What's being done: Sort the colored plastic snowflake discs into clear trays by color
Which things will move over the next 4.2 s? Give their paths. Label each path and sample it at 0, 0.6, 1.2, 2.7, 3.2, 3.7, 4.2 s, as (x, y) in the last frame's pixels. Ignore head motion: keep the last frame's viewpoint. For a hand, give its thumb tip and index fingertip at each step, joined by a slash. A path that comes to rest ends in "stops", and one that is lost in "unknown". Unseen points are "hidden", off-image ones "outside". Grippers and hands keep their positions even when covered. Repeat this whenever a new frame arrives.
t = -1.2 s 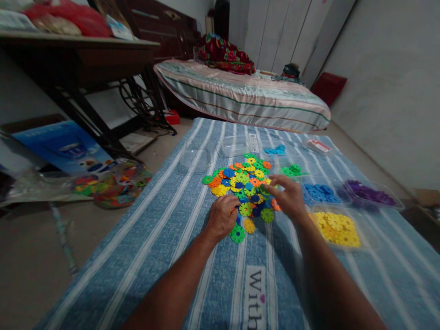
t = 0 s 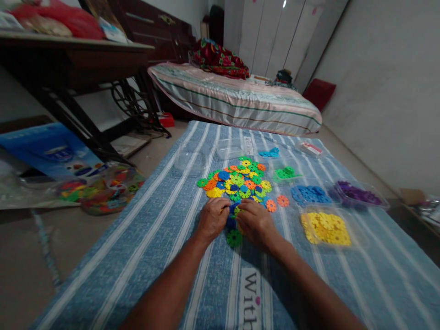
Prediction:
left hand: (226, 207)/(232, 207) (227, 208)/(232, 207) (227, 207)/(233, 208) (227, 206)/(232, 207) (228, 207)/(232, 208) (238, 215)/(240, 204) (235, 212)/(238, 203)
right hand: (238, 217)/(234, 220) (250, 220)/(248, 218) (233, 246)/(232, 235) (253, 203)/(251, 204) (312, 200)/(311, 201) (252, 215)/(249, 211) (248, 215)/(250, 217)

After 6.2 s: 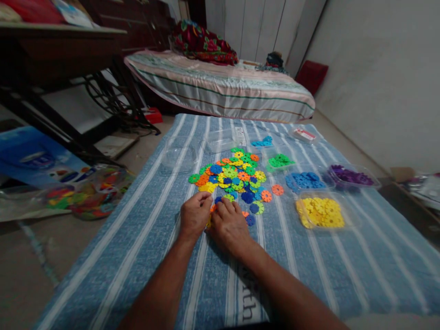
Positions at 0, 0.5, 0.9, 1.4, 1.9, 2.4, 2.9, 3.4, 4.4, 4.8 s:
yellow snowflake disc: (239, 221) (239, 221) (239, 221) (239, 221) (239, 221) (239, 221) (276, 214) (318, 206) hidden hidden
left hand: (211, 198)/(212, 196) (213, 199)/(215, 198) (217, 201)/(220, 201) (217, 200)/(219, 201) (217, 200)/(219, 201) (218, 201)/(221, 202) (218, 202)/(221, 202) (223, 202)/(227, 200) (235, 194)/(235, 192) (235, 195)/(234, 192)
right hand: (206, 225)/(210, 213) (265, 204)/(264, 207) (268, 218)/(266, 214) (233, 222)/(235, 222) (257, 210)/(254, 213) (245, 222)/(244, 216) (239, 219)/(235, 221) (309, 197)/(306, 195) (253, 200)/(256, 204) (243, 198)/(248, 198)

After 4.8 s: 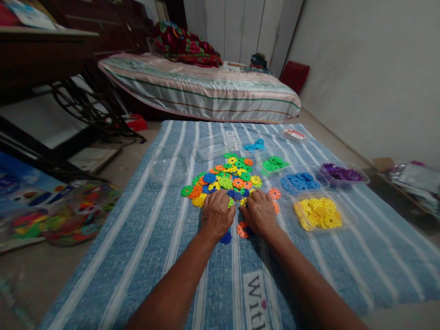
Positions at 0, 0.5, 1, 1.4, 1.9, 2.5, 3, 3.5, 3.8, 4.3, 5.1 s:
yellow snowflake disc: (243, 202) (246, 200) (329, 201) hidden hidden hidden hidden hidden hidden hidden hidden
left hand: (232, 204)/(231, 202) (236, 206)/(240, 198) (235, 205)/(236, 200) (232, 205)/(234, 203) (232, 205)/(234, 202) (232, 204)/(235, 204) (232, 204)/(235, 204) (232, 205)/(235, 205) (232, 204)/(235, 205) (232, 205)/(235, 204) (233, 206)/(239, 202)
right hand: (241, 206)/(246, 206) (252, 196)/(247, 202) (318, 190)/(317, 192) (246, 196)/(251, 195) (260, 186)/(258, 194) (265, 205)/(261, 207) (264, 207)/(264, 211) (262, 208)/(267, 211) (260, 208)/(266, 210) (270, 205)/(266, 210) (241, 203)/(240, 206)

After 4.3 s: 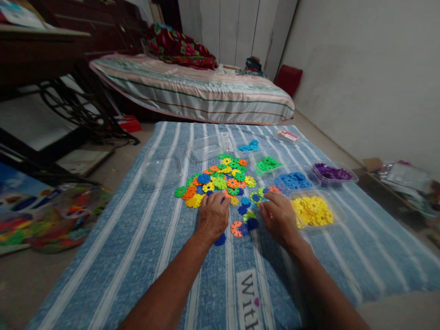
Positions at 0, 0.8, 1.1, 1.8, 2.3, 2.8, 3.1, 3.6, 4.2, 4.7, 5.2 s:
yellow snowflake disc: hidden hidden hidden hidden hidden hidden hidden (211, 198) (211, 198) (236, 198) hidden
left hand: (227, 205)/(230, 204) (227, 206)/(234, 202) (227, 206)/(232, 202) (228, 208)/(233, 208) (228, 207)/(233, 209) (229, 208)/(235, 208) (225, 206)/(234, 201) (206, 196)/(209, 193) (212, 199)/(207, 198) (233, 193)/(232, 199) (258, 182)/(261, 183)
right hand: (263, 205)/(260, 209) (235, 204)/(234, 206) (242, 199)/(240, 204) (252, 201)/(254, 193) (243, 208)/(240, 202) (252, 197)/(249, 193) (255, 188)/(251, 188) (254, 187)/(250, 191) (253, 188)/(249, 192) (253, 188)/(249, 192) (251, 189)/(248, 195)

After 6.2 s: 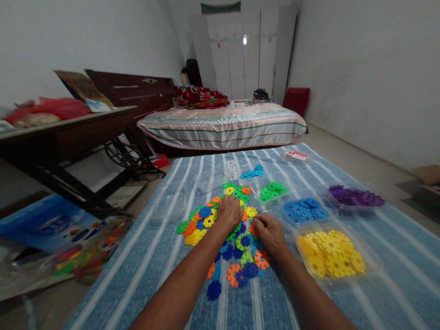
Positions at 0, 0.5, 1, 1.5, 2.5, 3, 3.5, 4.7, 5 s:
left hand: (242, 208)/(239, 207) (237, 206)/(238, 209) (231, 207)/(232, 206) (223, 200)/(226, 199) (250, 216)/(248, 215) (243, 210)/(240, 213) (271, 211)/(275, 214) (269, 208)/(269, 208) (264, 211)/(265, 212)

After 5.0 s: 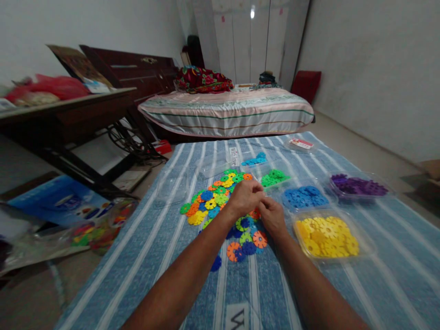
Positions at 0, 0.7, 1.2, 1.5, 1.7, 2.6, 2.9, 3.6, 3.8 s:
left hand: (263, 195)/(264, 197) (236, 240)/(241, 241) (226, 233)/(230, 229) (222, 227)/(225, 225) (229, 227)/(227, 224) (225, 213)/(225, 219) (238, 204)/(236, 210) (237, 210)/(234, 209) (235, 210)/(234, 205)

